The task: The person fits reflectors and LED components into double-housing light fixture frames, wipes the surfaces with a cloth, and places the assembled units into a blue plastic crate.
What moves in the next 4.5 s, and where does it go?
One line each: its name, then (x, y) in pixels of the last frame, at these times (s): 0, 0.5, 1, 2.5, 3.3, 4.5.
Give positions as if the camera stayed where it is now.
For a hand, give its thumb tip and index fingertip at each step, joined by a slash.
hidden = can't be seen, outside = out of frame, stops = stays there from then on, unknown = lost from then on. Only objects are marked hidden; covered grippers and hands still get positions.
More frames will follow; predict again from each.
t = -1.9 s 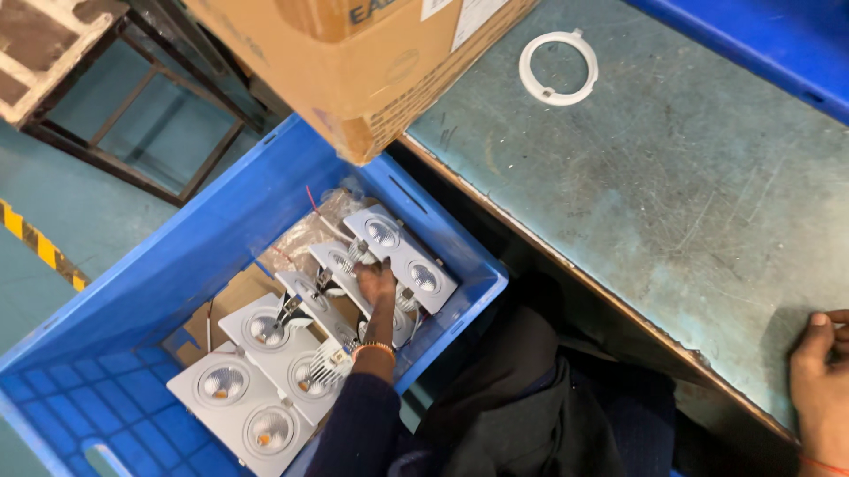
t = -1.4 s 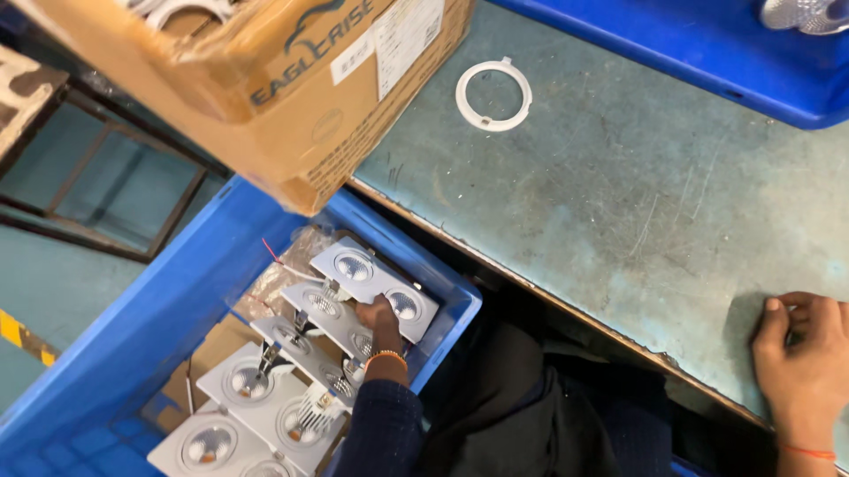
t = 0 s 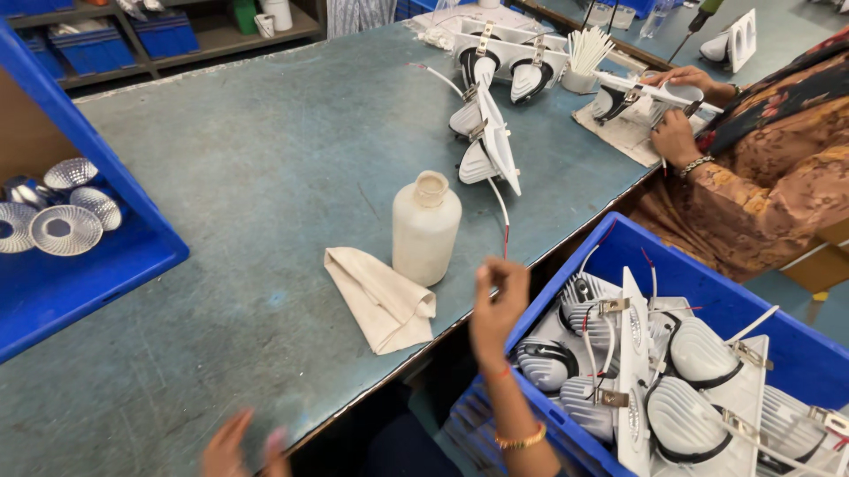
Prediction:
white double light fixture with yellow LEDs: (494, 138) (468, 136) (470, 130) (202, 339) (152, 387) (153, 398)
off-white wiping cloth: (382, 299) (382, 299) (382, 299) (382, 299) (365, 300) (337, 386)
left hand: (289, 425)/(239, 401) (403, 322)/(364, 280) (398, 319)/(368, 284) unknown
right hand: (481, 271)/(489, 265) (461, 175)/(480, 161) (491, 137)/(495, 150) (152, 416)/(184, 371) (346, 315)/(346, 299) (322, 407)/(321, 389)

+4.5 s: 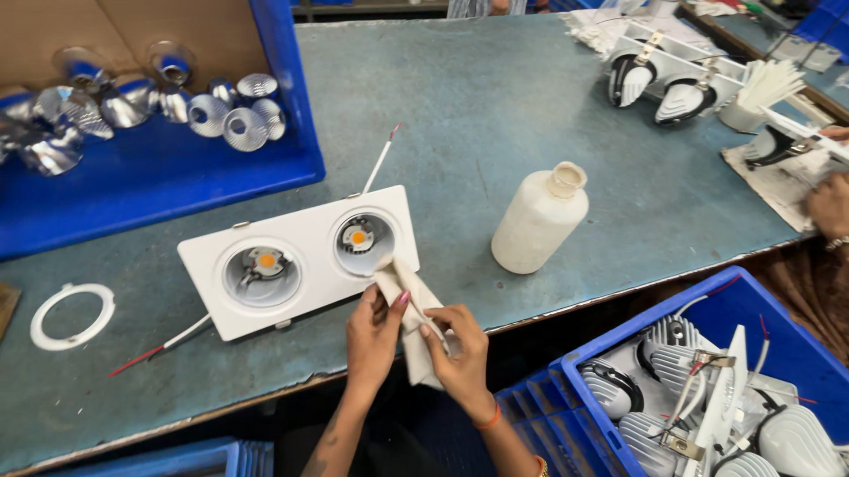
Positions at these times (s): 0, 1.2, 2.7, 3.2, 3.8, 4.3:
white double light fixture with yellow LEDs: (310, 258) (310, 258) (309, 260) (316, 275) stops
off-white wiping cloth: (418, 322) (422, 326) (483, 310) (461, 321) (449, 294) (448, 296)
left hand: (405, 299)/(401, 284) (385, 300)/(376, 299) (353, 207)/(333, 195) (367, 226)/(345, 225) (371, 222)/(351, 223) (373, 221)/(353, 219)
right hand: (426, 323)/(431, 308) (452, 304)/(447, 302) (522, 291)/(528, 260) (423, 300)/(415, 278) (345, 313)/(370, 266) (346, 315)/(373, 268)

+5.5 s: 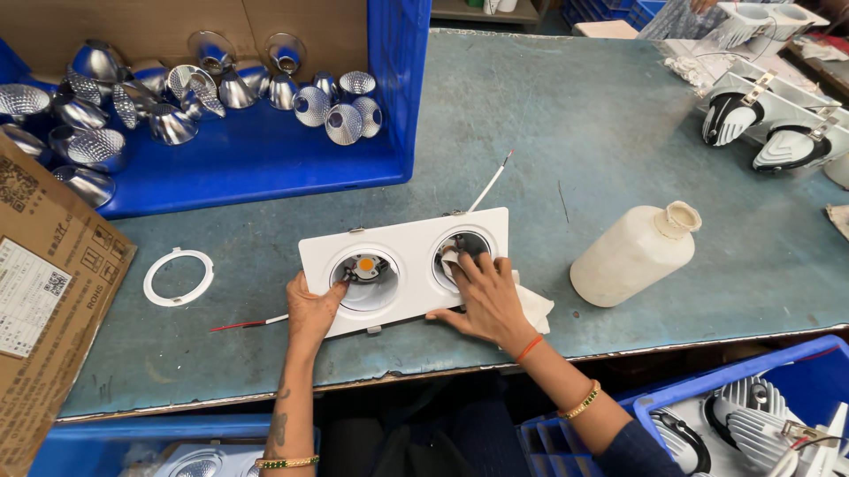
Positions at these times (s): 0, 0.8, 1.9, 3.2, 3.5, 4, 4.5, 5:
white double light fixture with yellow LEDs: (411, 270) (431, 261) (436, 263) (430, 269) stops
off-white wiping cloth: (517, 301) (452, 322) (458, 312) (547, 265) (554, 272) stops
silver faceted reflector cup: (344, 123) (344, 123) (344, 123) (344, 123) (344, 123) (345, 140) (411, 169) (504, 311)
left hand: (344, 281)/(340, 269) (368, 286)/(363, 275) (372, 291)/(368, 276) (284, 233)/(289, 227) (324, 147)/(299, 118) (346, 141)/(339, 112) (413, 182)/(406, 140) (508, 325)/(508, 284)
right hand: (427, 316)/(455, 266) (380, 351)/(401, 297) (367, 343)/(391, 275) (513, 270)/(533, 242) (514, 273)/(533, 247) (516, 277)/(535, 249) (522, 287)/(544, 259) (493, 340)/(530, 304)

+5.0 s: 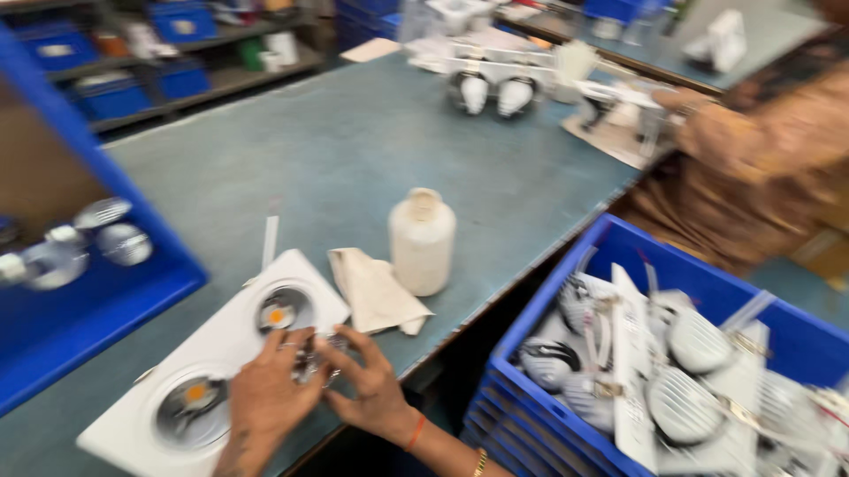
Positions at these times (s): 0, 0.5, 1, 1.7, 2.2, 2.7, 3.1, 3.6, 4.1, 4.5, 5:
white double light fixture with yellow LEDs: (232, 364) (238, 369) (219, 385) (223, 389) stops
silver faceted reflector cup: (314, 359) (334, 353) (291, 357) (264, 359) (267, 359) (268, 359) (266, 360) (267, 358) (267, 358) (271, 357) (274, 352)
left hand: (327, 368)/(310, 332) (223, 305)/(216, 320) (223, 327)/(217, 328) (264, 364)/(219, 326) (257, 361)/(222, 328) (264, 366)/(222, 329) (262, 361)/(223, 329) (262, 356)/(225, 329) (262, 352)/(225, 329) (268, 347)/(224, 332) (269, 341)/(222, 329)
right hand: (322, 391)/(321, 342) (313, 395)/(324, 332) (284, 392)/(294, 326) (287, 363)/(265, 325) (298, 364)/(264, 331) (293, 370)/(271, 327) (293, 347)/(274, 328) (297, 334)/(270, 326) (295, 341)/(277, 333) (286, 368)/(273, 326) (289, 360)/(309, 291)

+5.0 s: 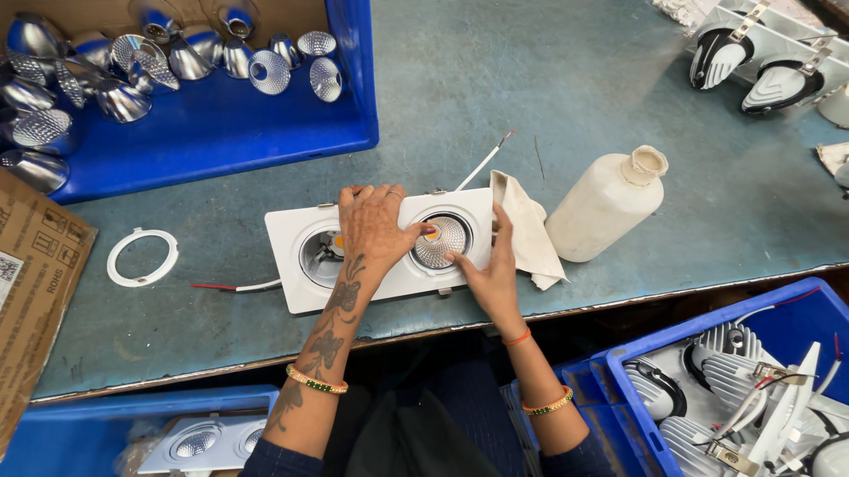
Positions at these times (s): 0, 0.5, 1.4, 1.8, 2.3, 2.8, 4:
right hand: (445, 255)/(492, 204) (445, 251)/(473, 232) (443, 248)/(467, 219) (430, 253)/(474, 227) (434, 253)/(469, 225) (432, 247)/(469, 217) (437, 255)/(472, 225)

